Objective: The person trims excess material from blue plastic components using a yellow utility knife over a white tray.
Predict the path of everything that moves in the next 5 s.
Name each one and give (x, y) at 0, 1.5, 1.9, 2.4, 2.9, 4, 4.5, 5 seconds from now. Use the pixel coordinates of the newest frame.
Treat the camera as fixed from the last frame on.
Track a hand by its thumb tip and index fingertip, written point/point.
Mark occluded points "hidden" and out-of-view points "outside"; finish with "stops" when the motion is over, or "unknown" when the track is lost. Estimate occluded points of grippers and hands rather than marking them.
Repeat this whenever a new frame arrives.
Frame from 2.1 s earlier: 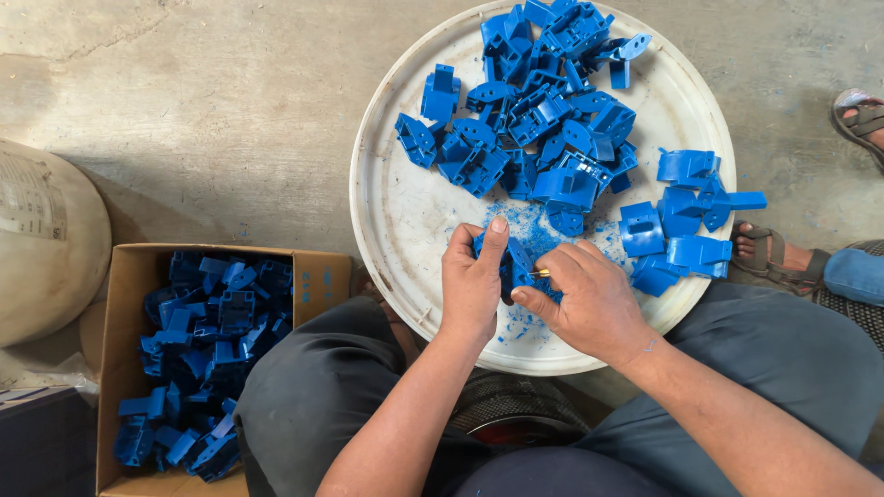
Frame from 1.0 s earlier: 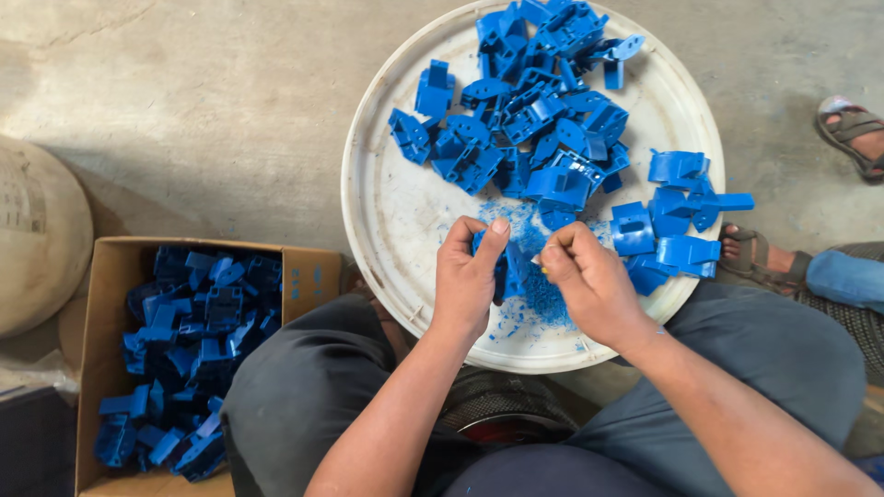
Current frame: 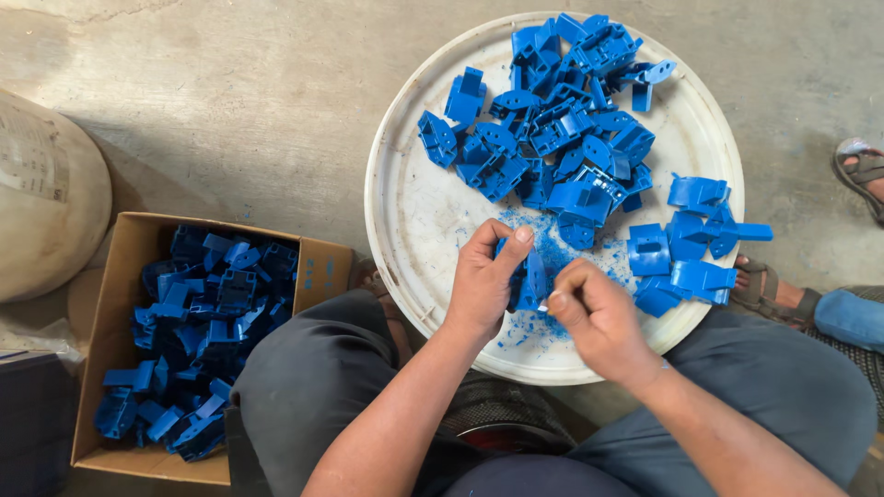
yellow utility knife: (548, 305) (567, 287) (566, 281) (552, 291) (554, 298) (567, 273) (563, 272) (552, 297)
left hand: (523, 233)/(519, 251) (514, 228)/(512, 232) (485, 212)/(498, 244) (490, 215)/(508, 246) (494, 218)/(509, 245) (519, 229)/(509, 232) (509, 226)/(499, 240) (503, 215)/(501, 230)
right hand: (553, 293)/(562, 298) (535, 296)/(538, 243) (521, 311)/(543, 259) (519, 313)/(555, 294) (519, 313)/(562, 309) (546, 281)/(542, 276) (515, 316)/(547, 262) (522, 308)/(543, 303)

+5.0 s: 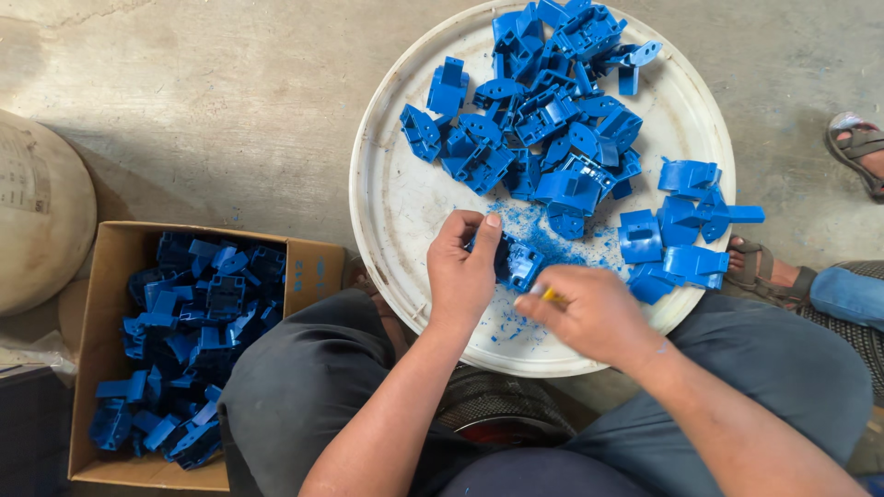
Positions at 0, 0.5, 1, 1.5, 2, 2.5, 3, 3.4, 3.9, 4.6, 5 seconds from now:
blue plastic housing: (512, 262) (533, 252) (529, 249) (478, 252) (492, 261) (489, 261) (489, 263) (487, 259) (485, 243) stops
yellow utility knife: (548, 294) (573, 251) (563, 241) (518, 288) (511, 290) (514, 293) (523, 295) (508, 300) (519, 267) (505, 285) (510, 273)
left hand: (496, 213)/(495, 228) (498, 224)/(479, 207) (537, 266)/(507, 257) (471, 226)/(466, 222) (485, 238)/(483, 240) (483, 239)/(479, 239) (485, 240)/(479, 239) (480, 235)/(476, 235) (477, 213)/(474, 218) (474, 227)/(466, 236) (471, 222)/(468, 233)
right hand: (518, 306)/(539, 300) (549, 255)/(555, 255) (566, 256)/(552, 229) (523, 303)/(514, 305) (516, 304)/(504, 293) (518, 309)/(511, 306) (529, 313)/(511, 296) (523, 316)/(502, 289) (528, 283)/(511, 271) (509, 299)/(492, 289) (516, 289)/(502, 268)

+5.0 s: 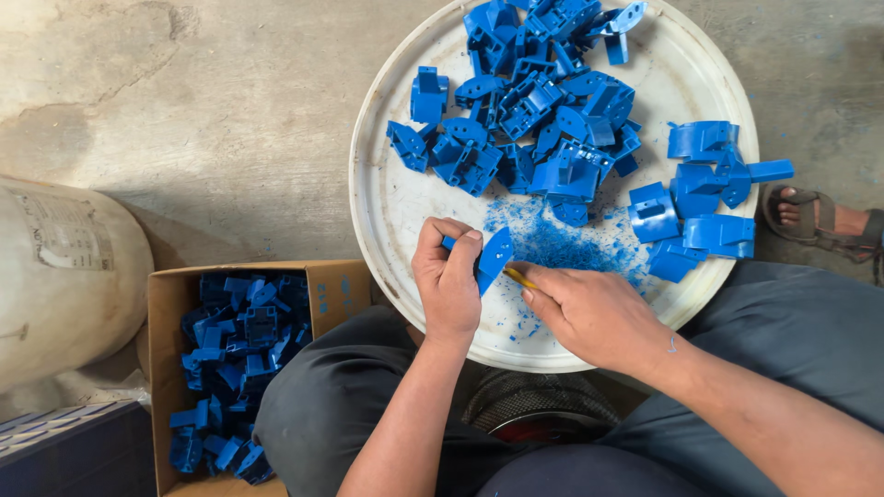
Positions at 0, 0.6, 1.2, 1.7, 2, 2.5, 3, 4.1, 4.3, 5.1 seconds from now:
blue plastic housing: (489, 258) (489, 260) (475, 257) (524, 259) (501, 268) (506, 280) (513, 282) (511, 276) (513, 278) (501, 275)
yellow utility knife: (521, 277) (521, 268) (534, 267) (567, 266) (561, 256) (544, 290) (544, 294) (542, 277) stops
left hand: (472, 234)/(469, 245) (473, 234)/(468, 246) (458, 223)/(453, 235) (535, 272)/(529, 231) (550, 301)/(516, 246) (545, 330)/(530, 262) (544, 328)/(533, 266) (565, 294)/(529, 261) (568, 293)/(524, 251) (550, 311)/(514, 247)
right hand: (527, 295)/(514, 273) (529, 290)/(518, 265) (537, 284)/(536, 259) (549, 267)/(552, 289) (555, 275)/(545, 275) (547, 301)/(549, 282) (549, 308)/(552, 288) (562, 292)/(549, 269) (562, 291)/(547, 266) (549, 290)/(544, 274)

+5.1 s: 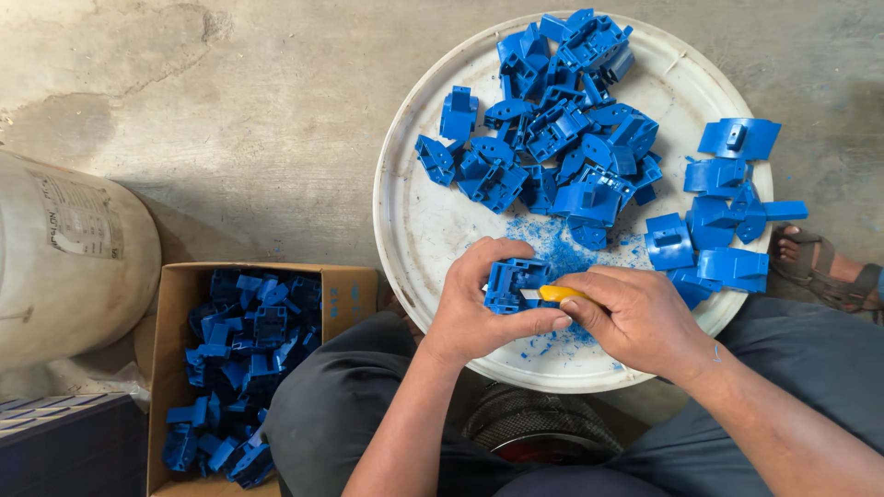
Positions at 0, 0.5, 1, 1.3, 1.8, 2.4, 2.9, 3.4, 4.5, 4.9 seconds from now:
left hand: (562, 324)/(531, 260) (563, 322)/(533, 259) (565, 310)/(532, 262) (561, 301)/(530, 257) (545, 300)/(539, 259) (544, 302)/(542, 263) (543, 303)/(541, 263) (568, 305)/(538, 264) (579, 308)/(534, 265) (579, 302)/(535, 264)
right hand: (561, 305)/(557, 289) (560, 303)/(559, 285) (561, 302)/(555, 282) (563, 287)/(558, 273) (565, 290)/(566, 285) (564, 292)/(567, 287) (562, 292)/(565, 288) (565, 294)/(559, 275) (573, 293)/(569, 289) (568, 298)/(562, 295)

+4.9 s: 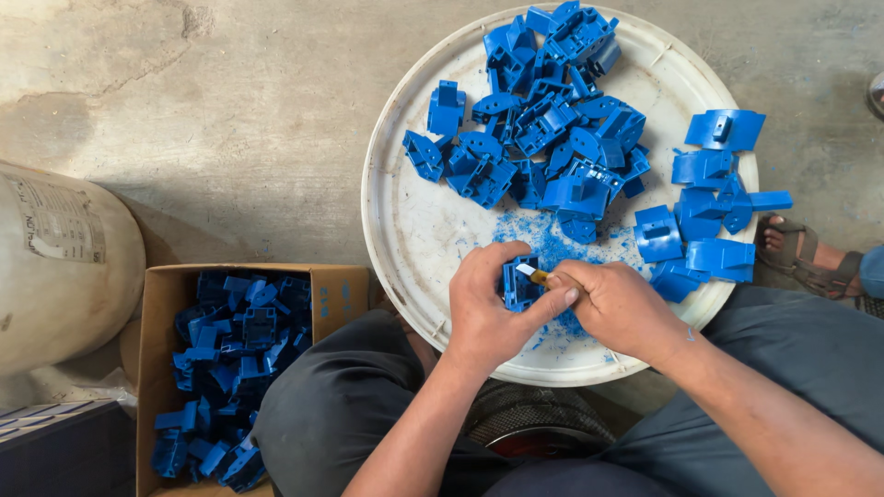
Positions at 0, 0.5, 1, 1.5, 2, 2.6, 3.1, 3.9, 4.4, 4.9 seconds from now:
yellow utility knife: (540, 277) (538, 272) (542, 271) (547, 275) (546, 277) (546, 279) (545, 283) (541, 292) stops
left hand: (571, 294)/(527, 257) (562, 283)/(521, 250) (564, 290)/(518, 246) (558, 296)/(520, 251) (557, 298)/(523, 252) (557, 297)/(525, 257) (558, 298)/(524, 251) (546, 316)/(528, 265) (545, 322)/(533, 265) (552, 315)/(533, 265)
right hand: (560, 290)/(554, 286) (556, 288)/(547, 284) (558, 289)/(545, 267) (559, 292)/(546, 259) (559, 292)/(547, 261) (561, 295)/(547, 270) (562, 298)/(545, 274) (551, 298)/(543, 283) (552, 305)/(549, 275) (554, 310)/(551, 284)

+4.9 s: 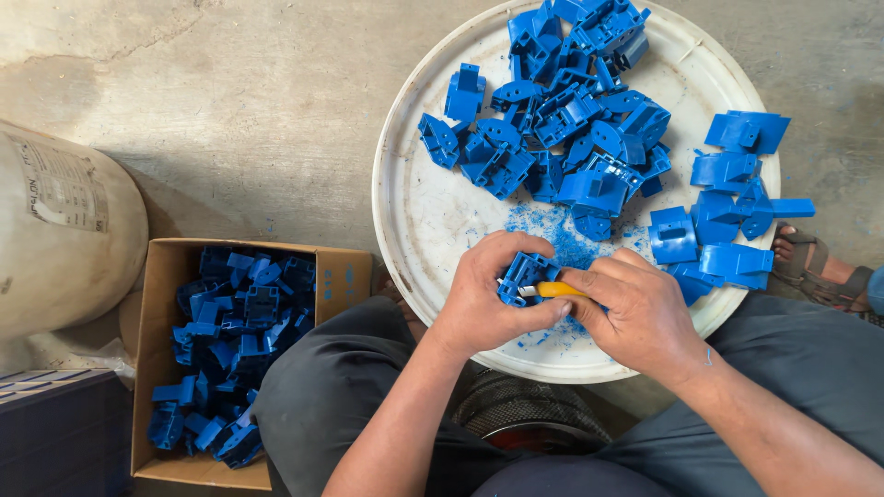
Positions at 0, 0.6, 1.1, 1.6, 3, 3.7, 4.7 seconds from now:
blue plastic housing: (526, 279) (527, 280) (526, 285) (526, 282) (521, 211) (565, 363) (571, 394)
yellow utility knife: (558, 290) (555, 287) (552, 295) (561, 288) (590, 236) (609, 355) (669, 385)
left hand: (566, 309)/(549, 258) (567, 317)/(547, 259) (566, 322)/(551, 268) (565, 322)/(551, 267) (574, 258)/(541, 191) (583, 429)/(577, 354) (577, 460)/(581, 376)
right hand: (565, 305)/(564, 279) (565, 296)/(561, 281) (565, 305)/(560, 287) (566, 303)/(568, 280) (596, 256)/(585, 242) (575, 365)/(591, 335) (631, 383)/(625, 368)

